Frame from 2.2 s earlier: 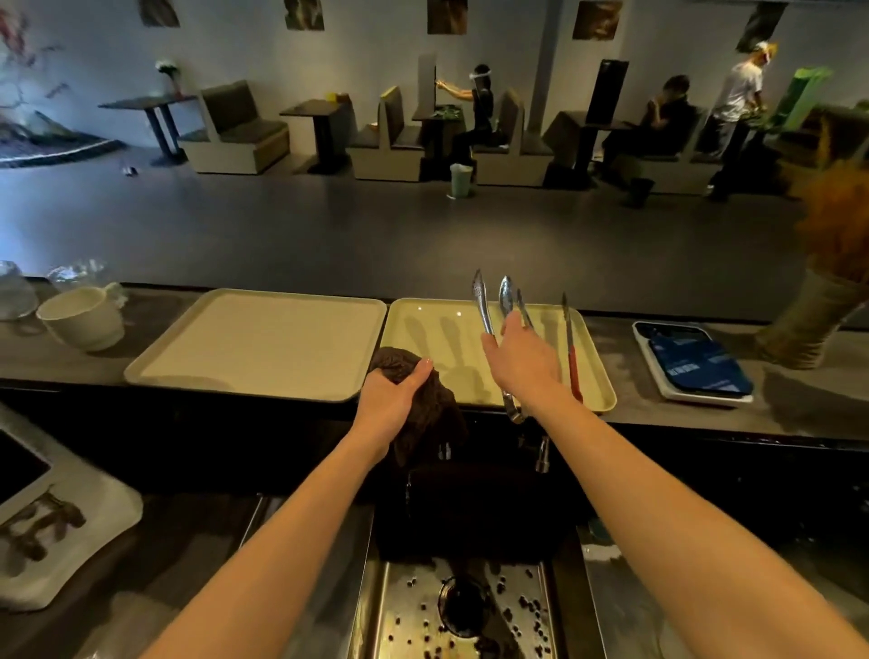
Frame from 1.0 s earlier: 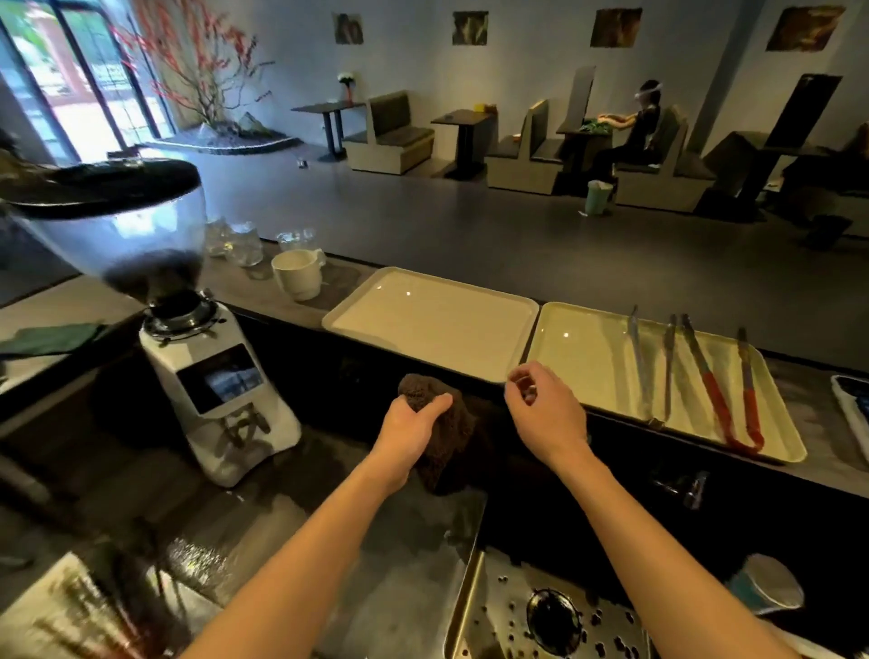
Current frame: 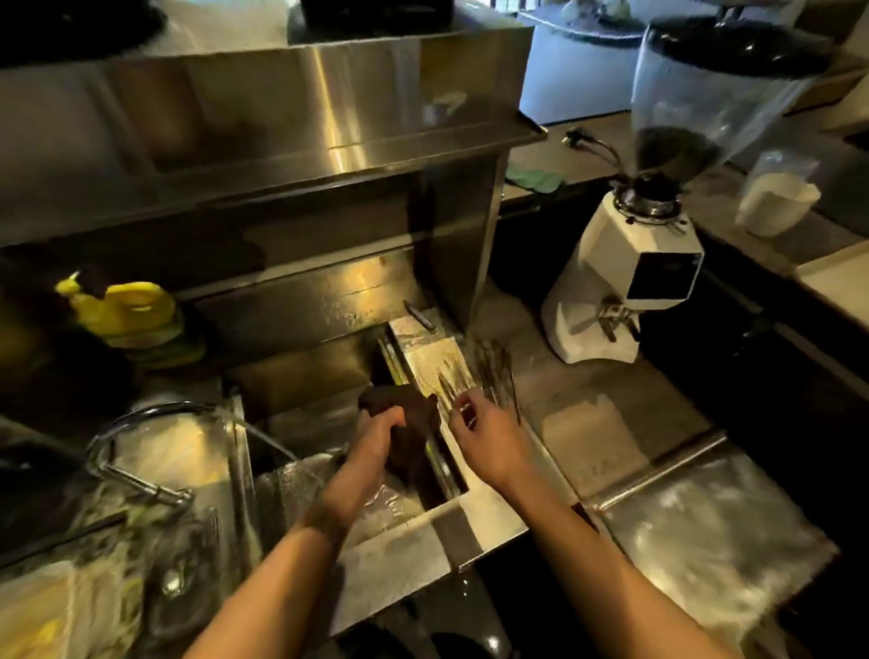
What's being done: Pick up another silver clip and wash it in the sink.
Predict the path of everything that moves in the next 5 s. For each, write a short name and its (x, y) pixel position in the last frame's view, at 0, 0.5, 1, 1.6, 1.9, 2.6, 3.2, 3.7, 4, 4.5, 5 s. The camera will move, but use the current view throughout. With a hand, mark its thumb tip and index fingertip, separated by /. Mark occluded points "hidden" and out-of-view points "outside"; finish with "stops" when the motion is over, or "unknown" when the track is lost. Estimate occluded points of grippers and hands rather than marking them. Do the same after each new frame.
brown cleaning cloth: (406, 424) (406, 414) (412, 406) (412, 406) (409, 406) (374, 407) (266, 444) (254, 444) (254, 450) (247, 454) (275, 432)
silver tongs with orange-red handle: hidden hidden (474, 395) (474, 395) (472, 393) (447, 372) (316, 423) (275, 447) (277, 447) (275, 438) (258, 441)
left hand: (412, 416)/(414, 412) (399, 415)/(406, 417) (405, 402)/(414, 403) (403, 398)/(413, 402) (400, 398)/(409, 401) (356, 401)/(371, 395) (239, 422)/(274, 418) (234, 408)/(240, 434) (233, 423)/(243, 443) (219, 441)/(239, 433) (264, 420)/(276, 425)
right hand: (451, 412)/(454, 411) (462, 405)/(482, 391) (480, 399)/(489, 388) (504, 382)/(498, 401) (464, 402)/(476, 393) (448, 389)/(451, 398) (318, 434)/(339, 458) (280, 458)/(305, 474) (282, 461)/(315, 475) (286, 458)/(310, 486) (264, 452)/(289, 481)

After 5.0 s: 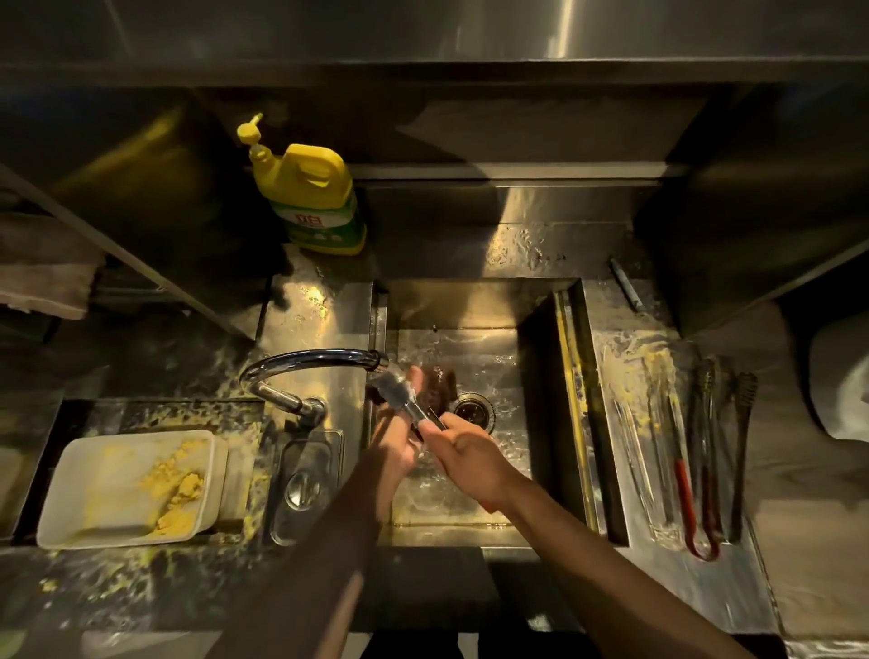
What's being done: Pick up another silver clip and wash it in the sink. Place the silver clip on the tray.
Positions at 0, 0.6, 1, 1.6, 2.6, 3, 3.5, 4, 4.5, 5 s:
brown cleaning cloth: (430, 391) (392, 408) (410, 408) (404, 410) (480, 419) (544, 415) (862, 530) outside hidden hidden
silver tongs with orange-red handle: (422, 416) (488, 403) (450, 419) (444, 422) (584, 386) (701, 403) outside hidden hidden hidden
left hand: (424, 374)/(432, 380) (394, 381)/(403, 380) (422, 381)/(414, 392) (410, 379)/(397, 381) (497, 385)/(470, 379) (557, 374)/(530, 361) outside outside unknown
right hand: (422, 425)/(441, 470) (483, 418)/(504, 451) (447, 431)/(471, 454) (447, 432)/(478, 453) (560, 398)/(567, 427) (637, 401)/(638, 438) outside unknown

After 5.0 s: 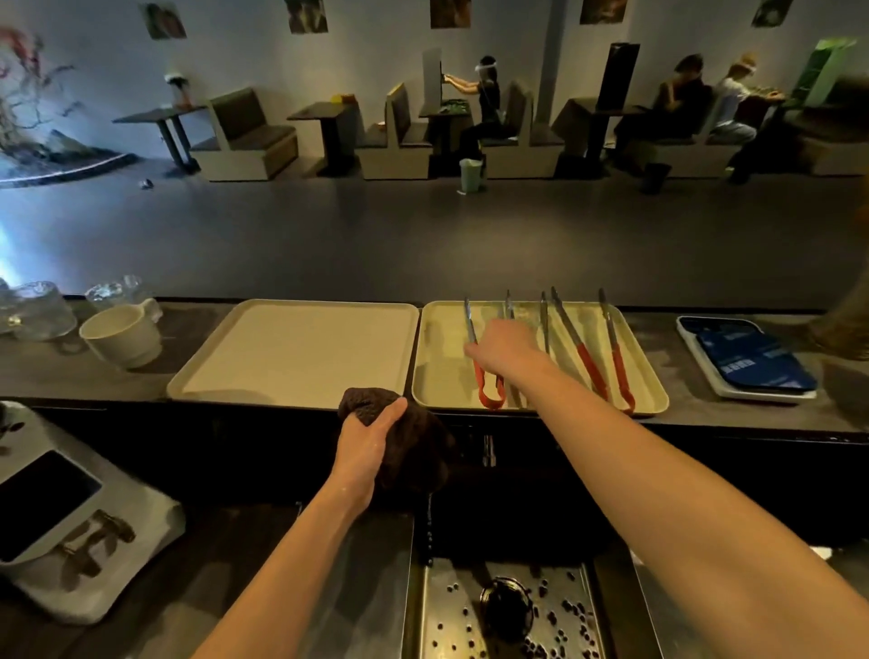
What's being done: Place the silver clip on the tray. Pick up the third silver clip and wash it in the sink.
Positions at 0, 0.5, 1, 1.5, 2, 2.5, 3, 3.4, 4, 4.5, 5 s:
brown cleaning cloth: (407, 439) (396, 454) (191, 595) outside outside outside outside outside hidden outside outside
silver tongs with orange-red handle: (489, 352) (487, 356) (443, 392) hidden hidden hidden hidden hidden hidden hidden hidden
left hand: (404, 398)/(410, 404) (392, 412)/(395, 416) (173, 565)/(166, 564) outside outside outside outside outside unknown
right hand: (471, 340)/(490, 356) (458, 337)/(493, 336) (217, 492)/(242, 509) outside outside outside outside outside outside outside outside

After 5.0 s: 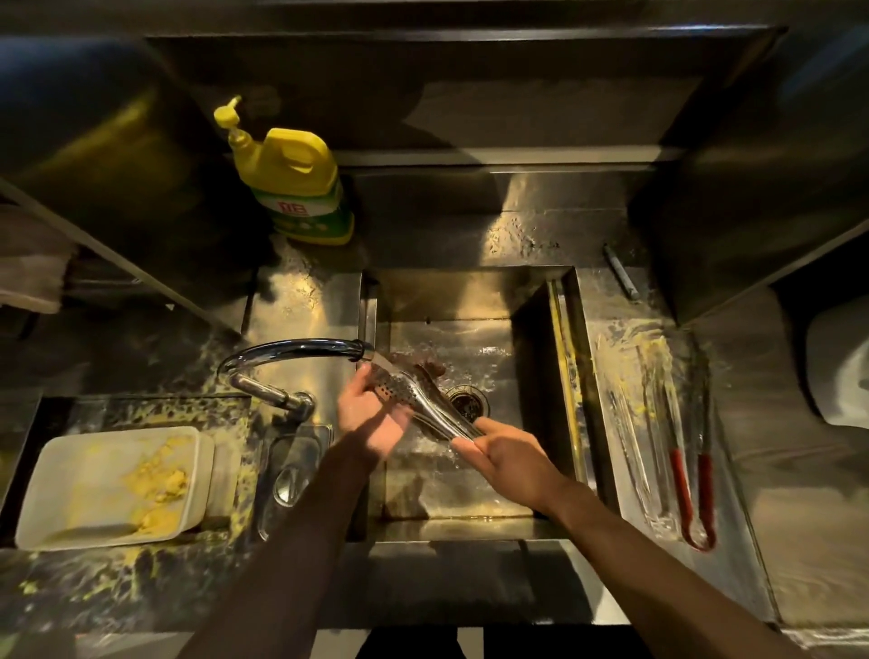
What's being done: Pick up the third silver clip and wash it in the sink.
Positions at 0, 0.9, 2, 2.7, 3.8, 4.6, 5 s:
brown cleaning cloth: (411, 383) (417, 386) (412, 405) (400, 399) (448, 410) (502, 391) (648, 412)
perforated silver tongs: (434, 410) (446, 404) (446, 400) (453, 406) (541, 387) (633, 349) outside
left hand: (374, 362)/(398, 365) (402, 384)/(405, 380) (405, 376)/(412, 374) (409, 377)/(418, 375) (461, 388)/(460, 393) (523, 355)/(513, 348) (707, 378)/(687, 371)
right hand: (457, 441)/(469, 474) (463, 438)/(473, 482) (470, 421)/(497, 443) (465, 431)/(488, 474) (544, 411)/(568, 442) (628, 390)/(638, 416) (840, 439)/(829, 471)

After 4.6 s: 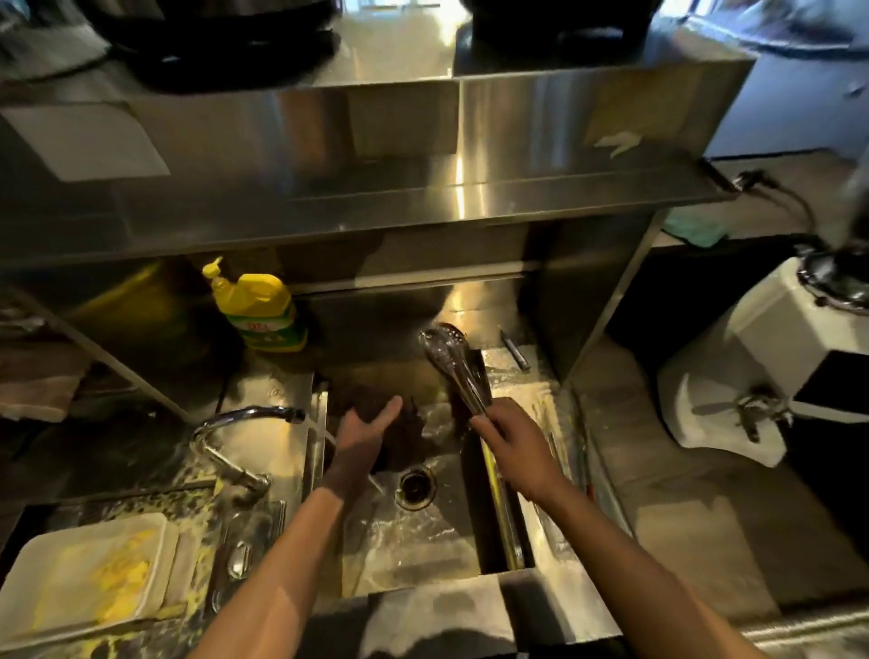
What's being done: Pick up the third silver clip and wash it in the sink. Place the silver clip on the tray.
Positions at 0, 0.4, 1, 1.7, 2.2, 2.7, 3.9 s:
brown cleaning cloth: (391, 428) (465, 419) outside outside outside outside (529, 499)
perforated silver tongs: (470, 387) (574, 407) outside outside outside outside hidden
left hand: (401, 400)/(398, 398) (486, 391)/(486, 392) outside outside outside outside (527, 491)/(537, 480)
right hand: (473, 416)/(477, 431) (558, 415)/(557, 435) outside outside outside outside (596, 499)/(601, 505)

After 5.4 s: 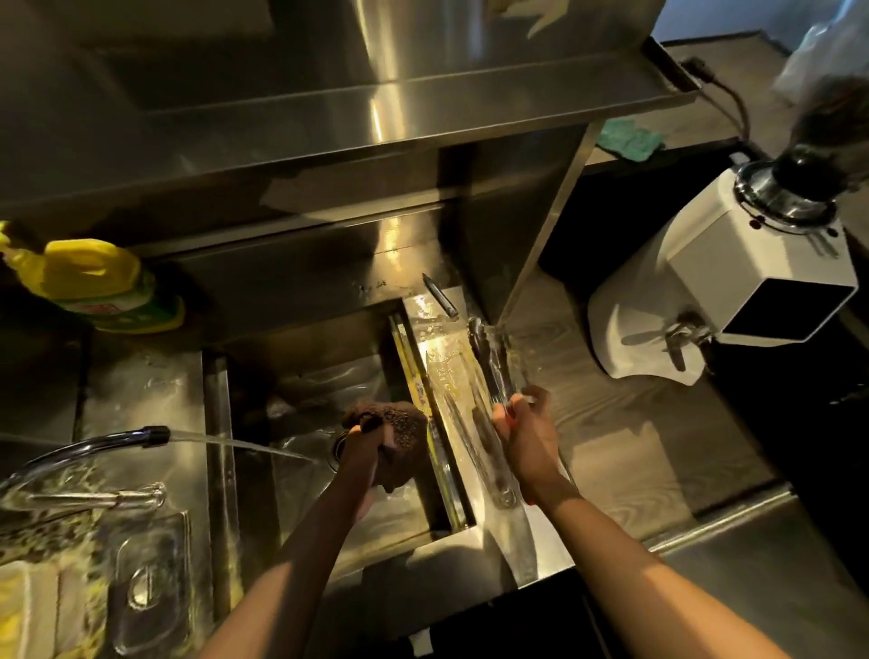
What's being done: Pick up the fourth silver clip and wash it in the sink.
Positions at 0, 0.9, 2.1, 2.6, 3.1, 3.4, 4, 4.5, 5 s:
brown cleaning cloth: (392, 438) (236, 465) (242, 458) (263, 440) (251, 444) (243, 464) (245, 444) (234, 459) (259, 483)
silver tongs with dark red handle: (505, 401) (291, 461) (298, 455) (254, 487) (249, 475) (286, 462) (289, 459) (322, 438) (329, 440)
left hand: (390, 433)/(401, 430) (238, 437)/(249, 441) (208, 438)/(225, 434) (236, 432)/(244, 435) (231, 426)/(239, 435) (229, 433)/(241, 432) (249, 429)/(255, 427) (234, 443)/(233, 451) (259, 452)/(262, 458)
right hand: (498, 401)/(505, 403) (296, 482)/(319, 502) (302, 474)/(326, 488) (254, 492)/(274, 530) (261, 482)/(283, 513) (299, 472)/(323, 496) (287, 470)/(311, 495) (326, 453)/(358, 467) (328, 457)/(356, 479)

